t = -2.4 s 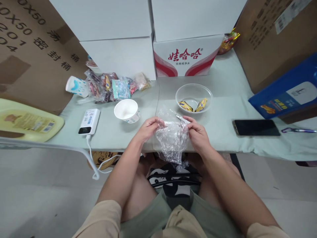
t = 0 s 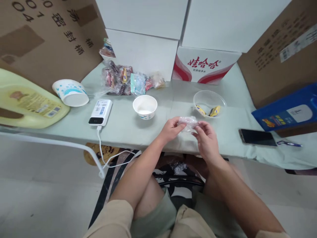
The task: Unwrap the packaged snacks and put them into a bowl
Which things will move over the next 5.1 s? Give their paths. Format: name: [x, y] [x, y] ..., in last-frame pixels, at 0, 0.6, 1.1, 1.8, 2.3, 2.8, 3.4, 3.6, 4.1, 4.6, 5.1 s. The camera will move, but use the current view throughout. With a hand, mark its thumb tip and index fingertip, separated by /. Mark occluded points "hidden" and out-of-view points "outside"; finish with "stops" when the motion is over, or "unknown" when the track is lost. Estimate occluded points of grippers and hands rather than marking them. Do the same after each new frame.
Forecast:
clear plastic wrap: [188, 124] [140, 109] [145, 108] stops
clear plastic wrap: [158, 81] [158, 81] [158, 81] [157, 82] [172, 96] [190, 88] [182, 116] [188, 119] [176, 111] [180, 113] [185, 119]
golden yellow snack packet: [158, 80] [158, 80] [158, 80] [157, 82] [172, 96] [189, 86] [183, 115] [187, 117] [177, 111] [180, 111] [185, 119]
white utility knife: [202, 128] [202, 128] [202, 128] [202, 128] [202, 128] [202, 128] [202, 128] [202, 128] [196, 128] [188, 123] [196, 125]
left hand: [190, 124]/[188, 124] [180, 135]/[181, 135] [183, 136]/[184, 136] [183, 133]/[184, 133] [180, 132]/[182, 133] [178, 122]/[179, 124] [188, 113]/[181, 110] [194, 119]/[184, 111] [182, 115]/[167, 103] [185, 120]/[178, 112] [187, 116]/[179, 111]
right hand: [194, 127]/[195, 124] [144, 113]/[141, 111] [151, 84]/[149, 81] [155, 85]/[160, 84] [170, 97]/[171, 92] [189, 92]/[191, 84] [196, 123]/[196, 113] [196, 127]/[193, 119] [203, 130]/[197, 128] [193, 122]/[185, 120] [198, 128]/[195, 120]

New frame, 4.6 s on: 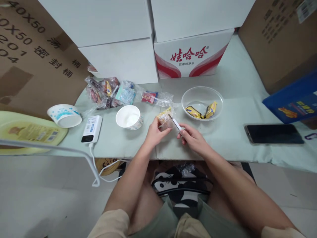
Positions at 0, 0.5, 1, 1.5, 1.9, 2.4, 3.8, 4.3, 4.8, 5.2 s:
clear plastic wrap: [166, 120] [171, 127] [172, 125] [164, 141] [166, 129] [155, 131] [155, 133] [171, 135] [164, 135] [169, 137]
golden yellow snack packet: [165, 118] [170, 127] [172, 124] [169, 128] [180, 126] [192, 131] [199, 100] stops
white utility knife: [179, 128] [190, 129] stops
left hand: [172, 127]/[165, 119] [170, 124]/[164, 118] [167, 123]/[157, 115] [167, 128]/[162, 131] [159, 125]/[160, 127] [122, 124]/[133, 130] [136, 121]/[147, 127] [149, 121]/[148, 121] [140, 128]/[140, 125] [144, 132]/[143, 128]
right hand: [179, 130]/[173, 126] [190, 134]/[186, 124] [178, 135]/[177, 122] [172, 152]/[165, 149] [171, 132]/[176, 121] [189, 139]/[190, 125] [176, 133]/[178, 117] [202, 129]/[212, 111] [189, 143]/[192, 125] [195, 137]/[195, 127]

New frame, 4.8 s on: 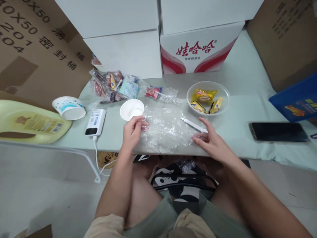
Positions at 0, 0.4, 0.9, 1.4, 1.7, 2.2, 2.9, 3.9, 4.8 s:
clear plastic wrap: [167, 129] [173, 131] [171, 137] [175, 140] [167, 144] [176, 148] [174, 129] [172, 137] [177, 132]
left hand: [144, 121]/[144, 118] [148, 125]/[147, 121] [147, 125]/[144, 127] [161, 116]/[155, 122] [165, 126]/[160, 125] [154, 111]/[156, 111] [172, 123]/[170, 125] [160, 129]/[166, 125] [171, 125]/[169, 122]
right hand: [192, 138]/[196, 120] [199, 131]/[200, 122] [207, 128]/[206, 130] [206, 132]/[206, 123] [179, 140]/[174, 126] [178, 141]/[183, 139] [182, 127]/[182, 128] [187, 139]/[179, 139] [184, 128]/[187, 124]

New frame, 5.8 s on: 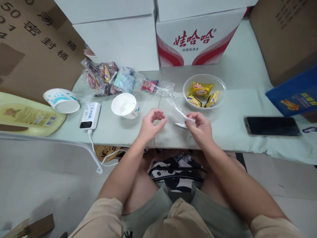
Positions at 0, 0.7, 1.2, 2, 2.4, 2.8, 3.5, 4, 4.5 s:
clear plastic wrap: [180, 112] [162, 101] [119, 109] [123, 108] stops
clear plastic wrap: [158, 88] [158, 88] [158, 88] [158, 91] [156, 107] [160, 109] [173, 132] [173, 115] [173, 126]
red and blue snack packets: [149, 85] [149, 85] [149, 85] [149, 82] [156, 112] [161, 112] [162, 116] [169, 119] [169, 128]
left hand: [167, 121]/[163, 113] [163, 116]/[164, 114] [169, 130]/[171, 130] [167, 127]/[170, 129] [158, 117]/[164, 110] [162, 110]/[164, 108] [164, 124]/[167, 115] [165, 136]/[172, 119] [171, 135]/[176, 118]
right hand: [183, 121]/[188, 121] [158, 105]/[166, 103] [119, 114]/[118, 112] [149, 87]/[151, 79] [159, 127]/[162, 105] [164, 130]/[166, 109] [165, 131]/[164, 132] [167, 123]/[172, 111] [167, 126]/[163, 121]

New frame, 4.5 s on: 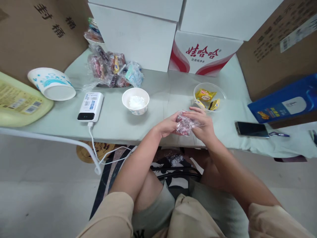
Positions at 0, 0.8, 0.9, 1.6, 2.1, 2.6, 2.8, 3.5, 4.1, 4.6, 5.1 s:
clear plastic wrap: [185, 124] [183, 121] [183, 117] [174, 107] [178, 108] [183, 115] [178, 116] [174, 137] [179, 136] [174, 129] [173, 123]
red and blue snack packets: [184, 125] [183, 121] [183, 117] [174, 105] [178, 106] [182, 115] [179, 117] [176, 119] [178, 119] [186, 116] [208, 113]
white utility knife: hidden hidden hidden [196, 128] [190, 115] [206, 121] [212, 121] stops
left hand: [190, 130]/[190, 116] [188, 126]/[188, 114] [186, 121]/[185, 109] [181, 110]/[174, 100] [187, 113]/[178, 103] [181, 111]/[179, 109] [179, 109]/[175, 103] [171, 107]/[164, 101] [178, 116]/[175, 119] [180, 114]/[176, 114] [165, 107]/[165, 106]
right hand: [185, 122]/[181, 118] [193, 122]/[185, 122] [190, 124]/[181, 119] [203, 132]/[203, 129] [194, 121]/[189, 124] [209, 125]/[208, 123] [201, 127]/[201, 118] [190, 153]/[183, 142] [182, 123]/[182, 123] [187, 125]/[188, 112] [208, 114]/[209, 107]

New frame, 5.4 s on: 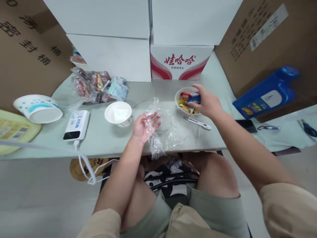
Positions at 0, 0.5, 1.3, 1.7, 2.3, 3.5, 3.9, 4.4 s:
clear plastic wrap: [161, 131] [158, 134] [158, 133] [159, 135] [159, 134] [158, 132] [159, 130] [172, 134]
red and blue snack packets: [191, 99] [188, 104] [190, 102] [191, 103] [190, 102] [191, 108] stops
right hand: [191, 106]/[191, 90] [194, 102]/[192, 102] [186, 104]/[189, 96] [193, 104]/[190, 99] [190, 105]/[187, 95] [194, 108]/[194, 102] [177, 126]/[179, 115] [197, 122]/[193, 117]

